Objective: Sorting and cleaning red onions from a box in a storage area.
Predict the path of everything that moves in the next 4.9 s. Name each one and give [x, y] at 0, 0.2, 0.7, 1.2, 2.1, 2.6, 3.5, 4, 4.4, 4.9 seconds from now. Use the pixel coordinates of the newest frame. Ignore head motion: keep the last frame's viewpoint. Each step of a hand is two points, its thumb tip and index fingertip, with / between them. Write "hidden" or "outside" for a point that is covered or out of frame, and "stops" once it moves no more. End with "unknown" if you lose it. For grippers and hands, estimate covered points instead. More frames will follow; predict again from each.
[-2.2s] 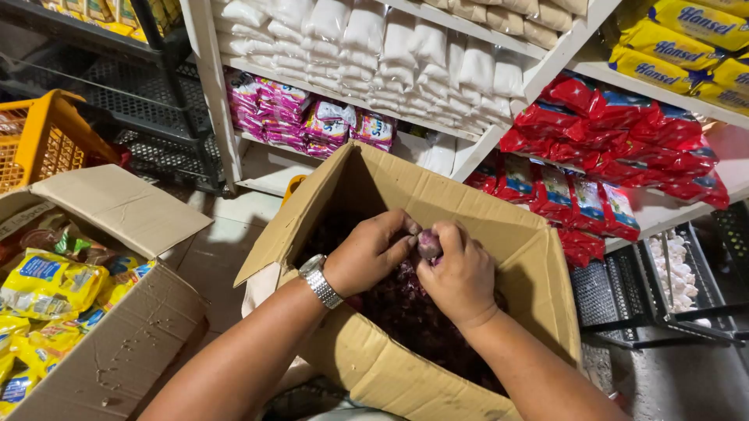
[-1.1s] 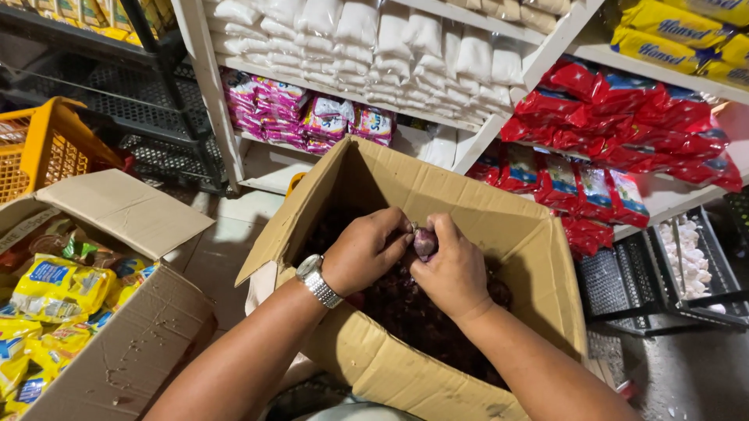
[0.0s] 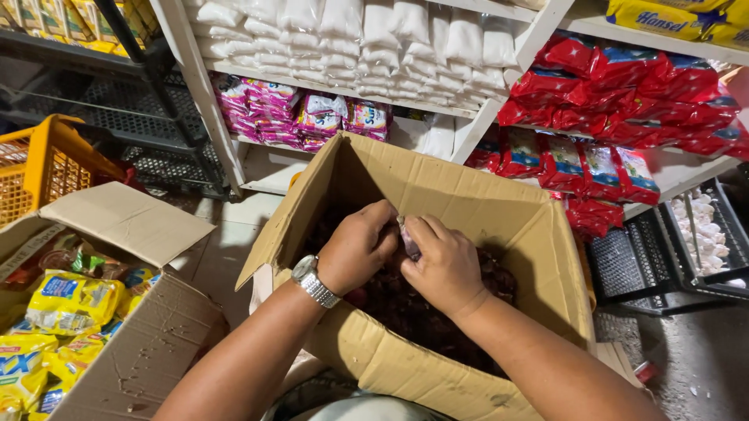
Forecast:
red onion: [410, 239] [413, 236] [432, 240] [432, 247] [439, 250] [434, 254] [424, 239] [435, 239] [426, 235] [442, 234]
left hand: [393, 233]/[396, 220] [393, 229]/[394, 219] [402, 238]/[405, 217] [410, 264]/[415, 229] [404, 293]/[427, 227] [409, 266]/[427, 229] [394, 228]/[392, 226] [399, 232]/[410, 236] [394, 230]/[408, 227] [401, 212]/[417, 222]
right hand: [407, 256]/[406, 224] [402, 251]/[401, 218] [415, 250]/[415, 236] [415, 258]/[415, 253] [408, 289]/[423, 253] [404, 266]/[419, 251] [418, 250]/[413, 227] [418, 252]/[399, 241] [399, 261]/[398, 231] [417, 250]/[411, 215]

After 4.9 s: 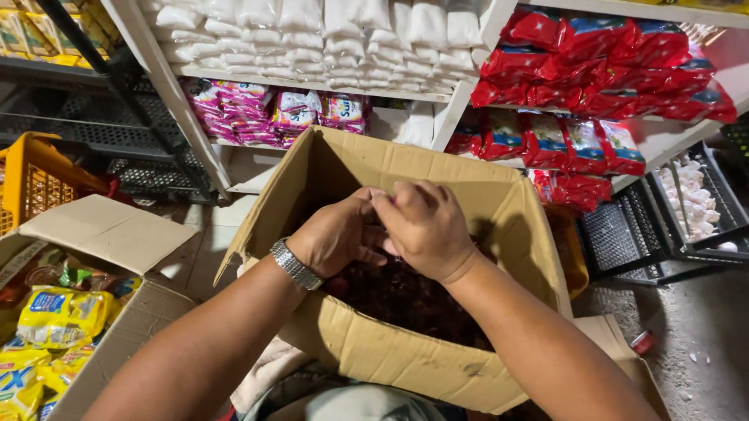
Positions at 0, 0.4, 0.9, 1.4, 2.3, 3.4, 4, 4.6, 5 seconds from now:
red onion: [411, 214] [424, 213] [389, 219] [391, 226] [388, 223] [404, 248] [405, 240] [402, 237] [397, 236]
small shiny red onion: hidden [421, 242] [411, 253] [414, 257] hidden [428, 269] [432, 262] [427, 261] [424, 262]
left hand: [372, 197]/[389, 206] [366, 194]/[371, 201] [371, 214]/[373, 205] [374, 224]/[373, 213] [365, 221]/[363, 208] [372, 233]/[374, 231] [355, 218]/[356, 217] [388, 239]/[386, 222] [385, 233]/[380, 228]
right hand: [388, 233]/[376, 198] [405, 208]/[409, 211] [394, 229]/[381, 207] [391, 238]/[374, 217] [379, 235]/[387, 210] [403, 221]/[378, 242] [410, 224]/[388, 241] [412, 225]/[377, 222] [403, 242]/[384, 232]

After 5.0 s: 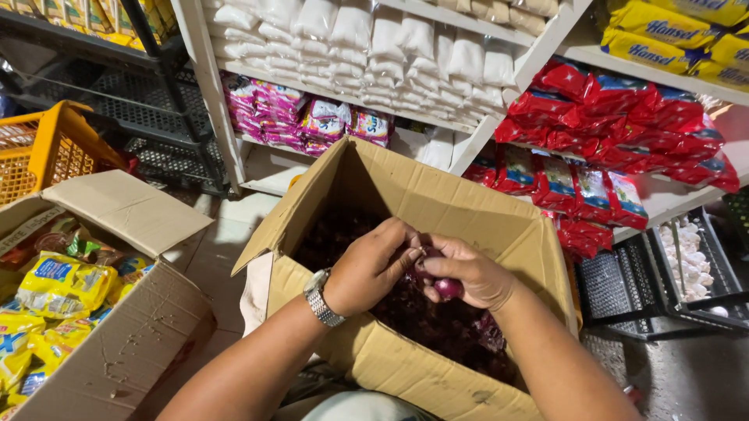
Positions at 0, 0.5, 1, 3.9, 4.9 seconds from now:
open cardboard box of red onions: [417, 284] [417, 284] [417, 284] [404, 264] [372, 262]
red onion: [426, 257] [420, 273] [443, 237] hidden hidden
left hand: [417, 253]/[412, 248] [402, 237]/[400, 230] [403, 289]/[412, 275] [366, 402]/[367, 387] [324, 407]/[334, 396]
right hand: [430, 264]/[410, 252] [420, 296]/[405, 268] [456, 228]/[436, 230] [623, 379]/[585, 326] [398, 271]/[402, 241]

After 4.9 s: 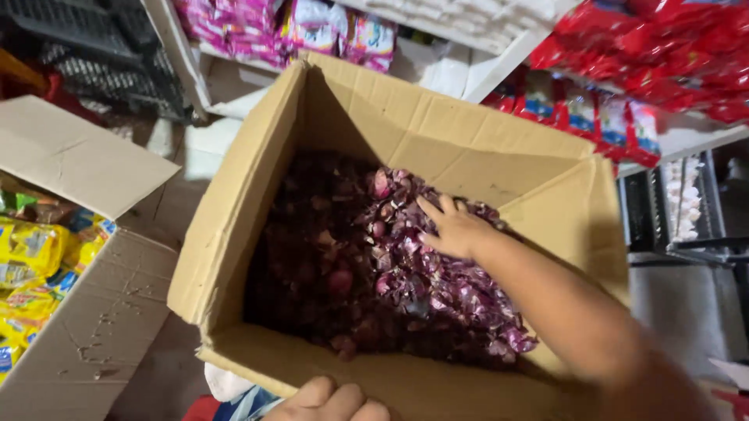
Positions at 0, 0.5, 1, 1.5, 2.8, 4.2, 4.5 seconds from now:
open cardboard box of red onions: [398, 240] [401, 239] [404, 238] [417, 240] [443, 296] stops
red onion: hidden hidden hidden hidden [485, 292] [464, 265] [462, 263]
right hand: [416, 234]/[417, 197] [442, 350]/[440, 317] [473, 229]/[471, 219] [464, 229]/[447, 208] [485, 318]/[444, 244] [438, 282]/[463, 236] [450, 268]/[471, 246]

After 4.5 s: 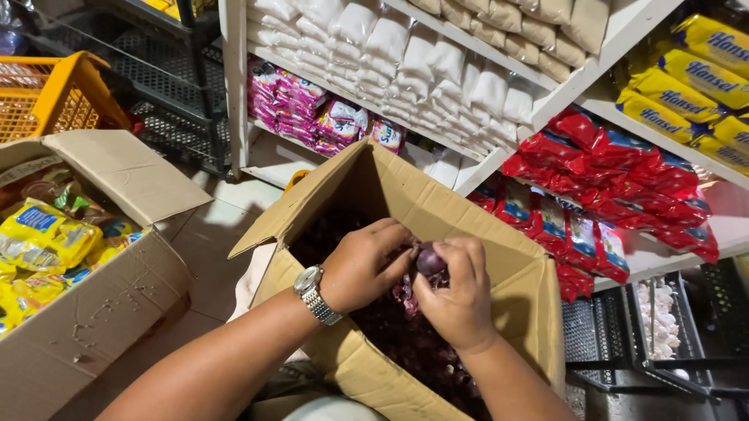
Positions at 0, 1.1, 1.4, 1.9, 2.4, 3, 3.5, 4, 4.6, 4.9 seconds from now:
red onion: [429, 261] [426, 262] [421, 263] [421, 263] [430, 273] [432, 275] [431, 266] [436, 271] [427, 293] [456, 243]
left hand: [412, 255]/[410, 245] [408, 254]/[407, 246] [404, 250]/[401, 242] [399, 248]/[397, 240] [406, 256]/[406, 242] [422, 263]/[422, 253] [413, 250]/[408, 241] [409, 249]/[406, 239] [402, 242]/[400, 233] [399, 262]/[410, 246]
right hand: [422, 269]/[436, 246] [415, 273]/[428, 250] [412, 273]/[422, 250] [407, 277]/[421, 251] [447, 265]/[414, 244] [440, 272]/[428, 230] [441, 266]/[429, 248] [446, 258]/[426, 255] [434, 272]/[414, 283] [469, 253]/[456, 224]

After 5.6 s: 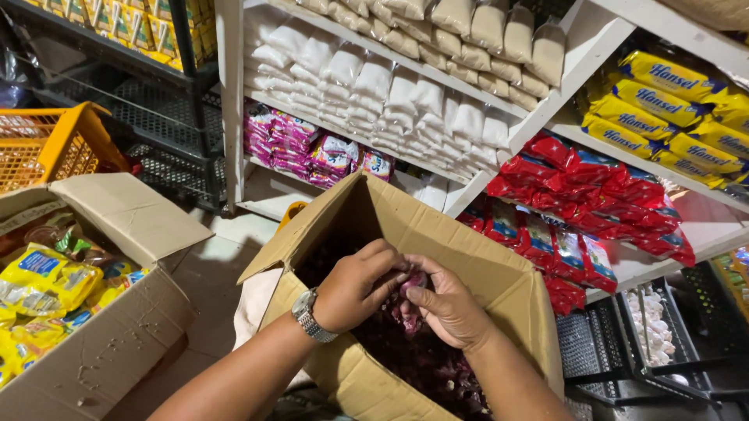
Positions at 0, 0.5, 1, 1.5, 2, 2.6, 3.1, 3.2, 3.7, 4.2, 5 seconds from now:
open cardboard box of red onions: [410, 311] [410, 311] [410, 311] [410, 311] [408, 307] [414, 315] [425, 329] stops
red onion: [413, 284] [406, 290] [395, 281] hidden hidden hidden hidden hidden hidden hidden hidden
red onion: hidden hidden hidden hidden hidden hidden hidden hidden [419, 279] [420, 278] [429, 291]
left hand: [401, 281]/[405, 266] [402, 280]/[400, 272] [386, 263]/[385, 264] [397, 289]/[397, 281] [386, 379]/[379, 366] [387, 383]/[392, 370] [442, 279]/[451, 272] [433, 285]/[445, 276] [417, 295]/[436, 269] [410, 292]/[424, 264] [418, 281]/[422, 272]
right hand: [410, 289]/[400, 260] [388, 302]/[386, 275] [387, 292]/[392, 256] [434, 267]/[443, 261] [413, 312]/[405, 305] [403, 336]/[395, 324] [410, 302]/[396, 279] [417, 313]/[406, 314] [434, 287]/[422, 279] [414, 310]/[430, 259] [417, 303]/[431, 273]

